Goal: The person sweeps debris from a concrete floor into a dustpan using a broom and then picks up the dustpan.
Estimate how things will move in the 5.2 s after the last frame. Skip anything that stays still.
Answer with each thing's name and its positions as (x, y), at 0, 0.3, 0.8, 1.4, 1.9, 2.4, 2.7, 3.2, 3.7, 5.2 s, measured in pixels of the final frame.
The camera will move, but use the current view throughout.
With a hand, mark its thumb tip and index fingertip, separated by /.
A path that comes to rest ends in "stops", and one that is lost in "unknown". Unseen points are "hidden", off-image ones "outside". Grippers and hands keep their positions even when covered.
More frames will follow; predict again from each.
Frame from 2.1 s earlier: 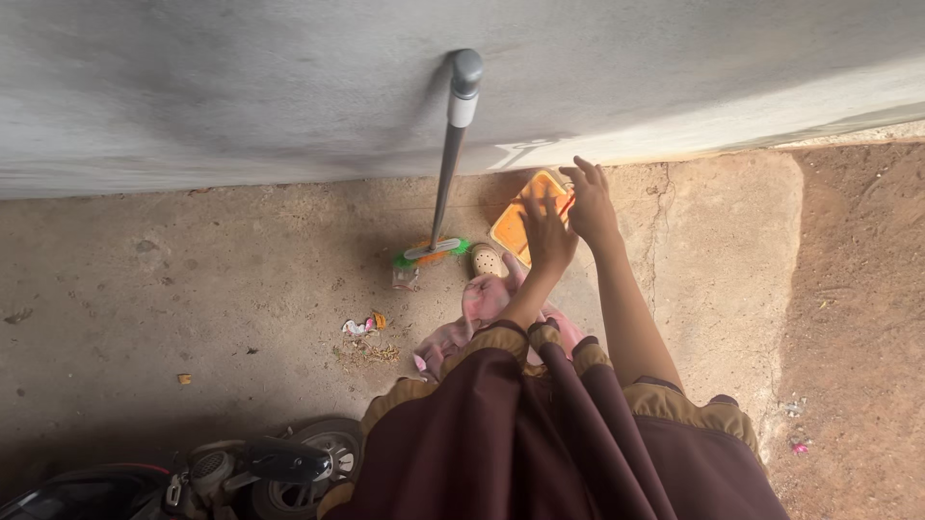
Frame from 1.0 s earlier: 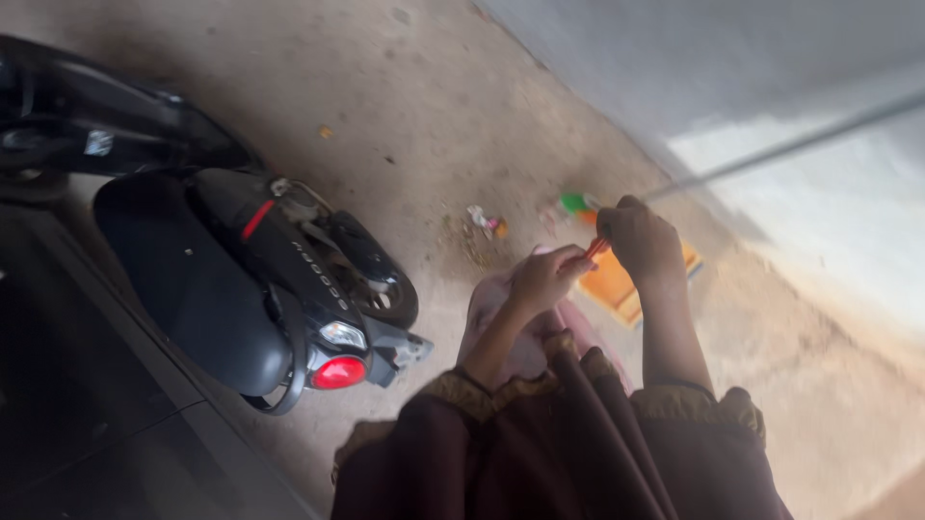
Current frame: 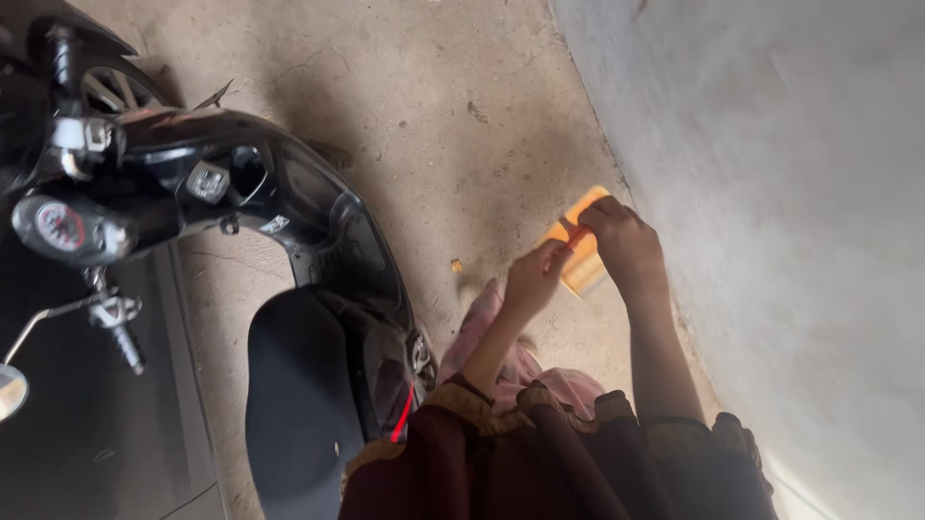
orange long-handled dustpan: (581, 243) (493, 109) outside outside outside outside outside outside outside outside
left hand: (569, 251)/(565, 247) (518, 123)/(517, 123) outside outside outside outside outside outside outside outside
right hand: (597, 226)/(587, 222) (535, 86)/(522, 83) outside outside outside outside outside outside outside outside

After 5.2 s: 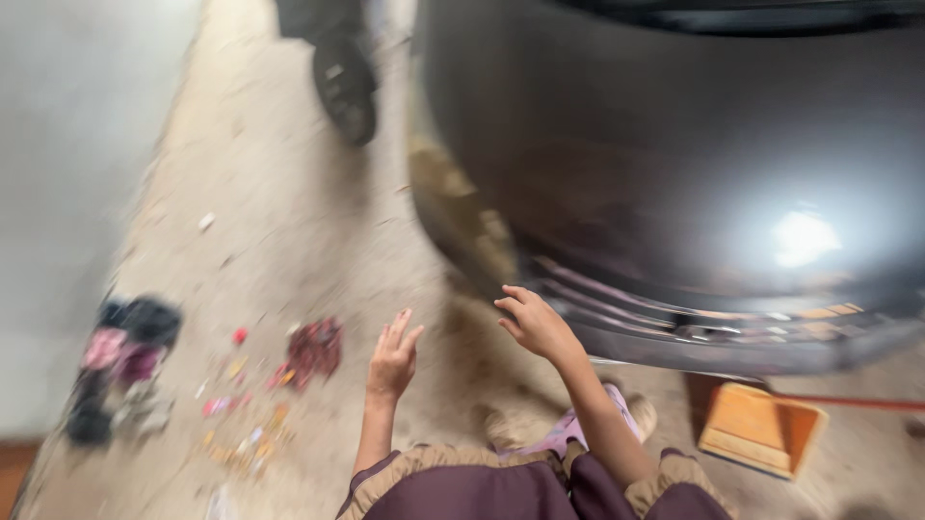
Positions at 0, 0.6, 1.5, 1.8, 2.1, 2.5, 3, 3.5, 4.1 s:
left hand: (412, 344)/(419, 326) (315, 272)/(289, 254) (91, 152)/(63, 150) (100, 72)/(65, 47) (95, 23)/(73, 2) (103, 5)/outside outside outside outside
right hand: (503, 323)/(501, 302) (327, 253)/(323, 232) (109, 109)/(110, 89) (119, 71)/(129, 63) outside outside outside outside outside

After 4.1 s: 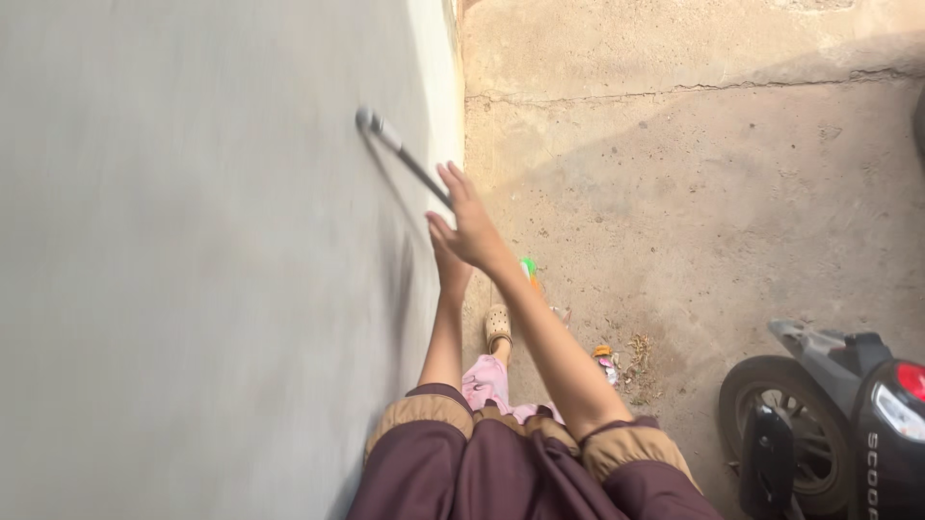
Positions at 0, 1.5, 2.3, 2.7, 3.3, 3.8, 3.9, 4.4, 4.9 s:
green and orange broom with grey handle: (438, 192) (822, 64) outside outside outside outside outside outside outside
left hand: (476, 224)/(433, 207) (769, 168)/(762, 171) (698, 46)/(695, 48) (678, 24)/(677, 26) outside outside outside outside outside
right hand: (428, 214)/(440, 165) outside/(914, 57) outside outside outside outside outside outside outside

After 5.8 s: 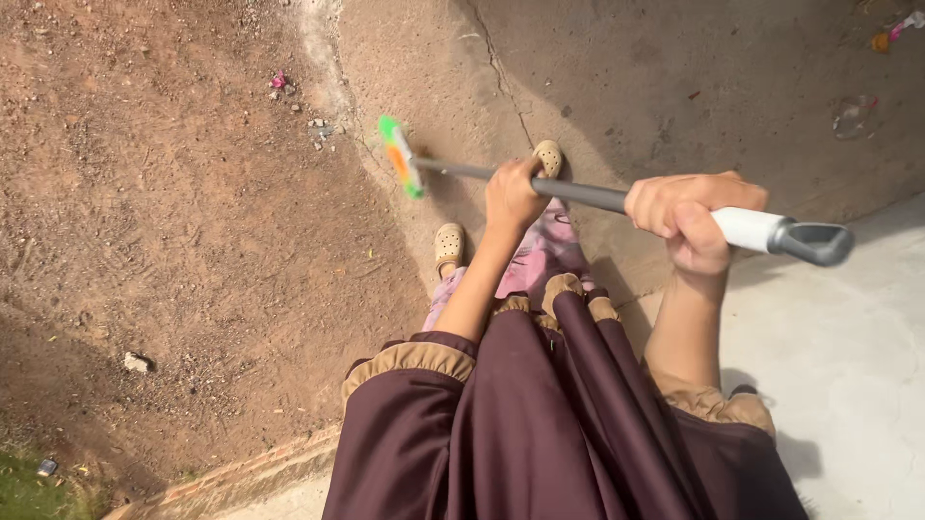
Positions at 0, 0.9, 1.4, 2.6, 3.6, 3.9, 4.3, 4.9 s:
green and orange broom with grey handle: (532, 185) (668, 275) (767, 315) outside outside outside outside outside
pile of dry leaf bits and dirt: (879, 1) (879, 1) (879, 1) (879, 1) (879, 1) (879, 1) (879, 1) outside
left hand: (546, 177)/(540, 173) (657, 261)/(670, 254) (717, 296)/(721, 298) outside outside outside/(923, 103) outside outside
right hand: (682, 196)/(683, 227) (706, 375)/(720, 383) outside outside outside outside outside outside

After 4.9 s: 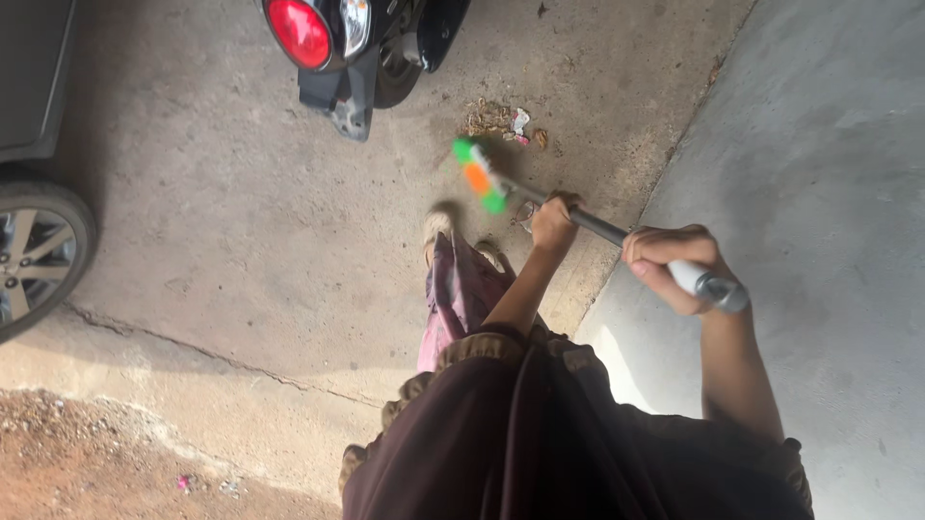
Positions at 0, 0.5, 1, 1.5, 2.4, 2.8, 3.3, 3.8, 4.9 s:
green and orange broom with grey handle: (569, 212) (469, 184) (571, 83) (572, 58) (676, 188) (655, 402) (588, 313) (607, 254) (724, 353)
clear plastic cup: (528, 217) (528, 217) (528, 217) (528, 217) (528, 217) (528, 217) (735, 53) outside outside
pile of dry leaf bits and dirt: (488, 118) (552, 14) (552, 14) (552, 14) (576, 6) (561, 3) stops
left hand: (570, 205)/(576, 201) (470, 183)/(465, 193) (580, 104)/(584, 109) (575, 84)/(579, 79) (656, 197)/(659, 174) (604, 410)/(606, 403) (537, 319)/(539, 306) (559, 264)/(556, 258) (645, 343)/(641, 341)
right hand: (632, 264)/(640, 278) (570, 183)/(572, 194) (639, 104)/(675, 122) (576, 118)/(589, 118) (780, 301)/(766, 306) outside (634, 467)/(600, 447) (634, 361)/(607, 353) (868, 484)/(833, 470)

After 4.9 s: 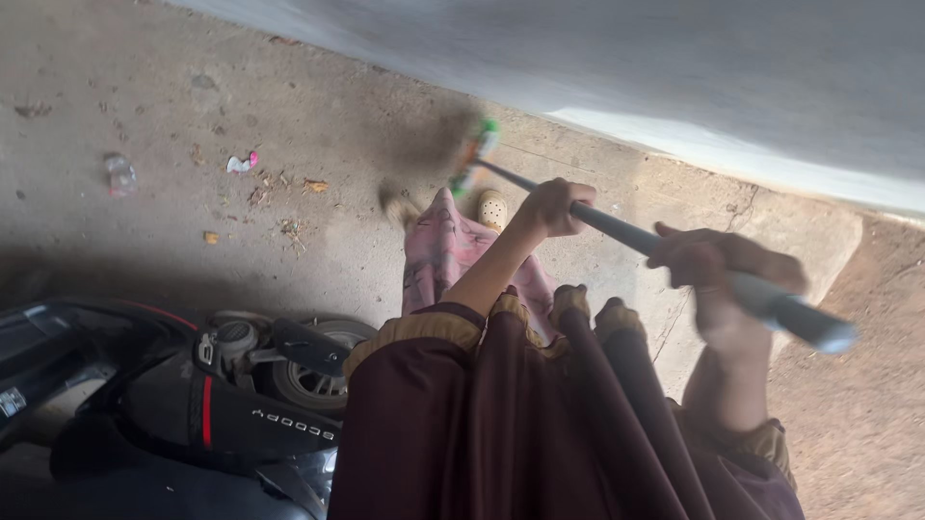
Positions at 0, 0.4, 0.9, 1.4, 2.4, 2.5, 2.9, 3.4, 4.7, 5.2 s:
green and orange broom with grey handle: (571, 208) (437, 155) (283, 116) (243, 97) outside (5, 162) (93, 193) (202, 276) outside (89, 265)
pile of dry leaf bits and dirt: (275, 205) (275, 205) (275, 205) (275, 205) (275, 205) (275, 205) (237, 241) (76, 236) stops
left hand: (579, 203)/(575, 211) (462, 167)/(463, 167) (340, 127)/(344, 127) (328, 107)/(325, 112) (2, 82)/(7, 82) (96, 144)/(98, 146) (146, 142)/(131, 145) (242, 235)/(247, 233) (42, 235)/(38, 232) (137, 219)/(139, 220)
right hand: (696, 239)/(674, 269) (535, 164)/(516, 197) (282, 144)/(302, 160) (176, 99)/(195, 113) outside outside outside (2, 262)/(31, 268) outside outside

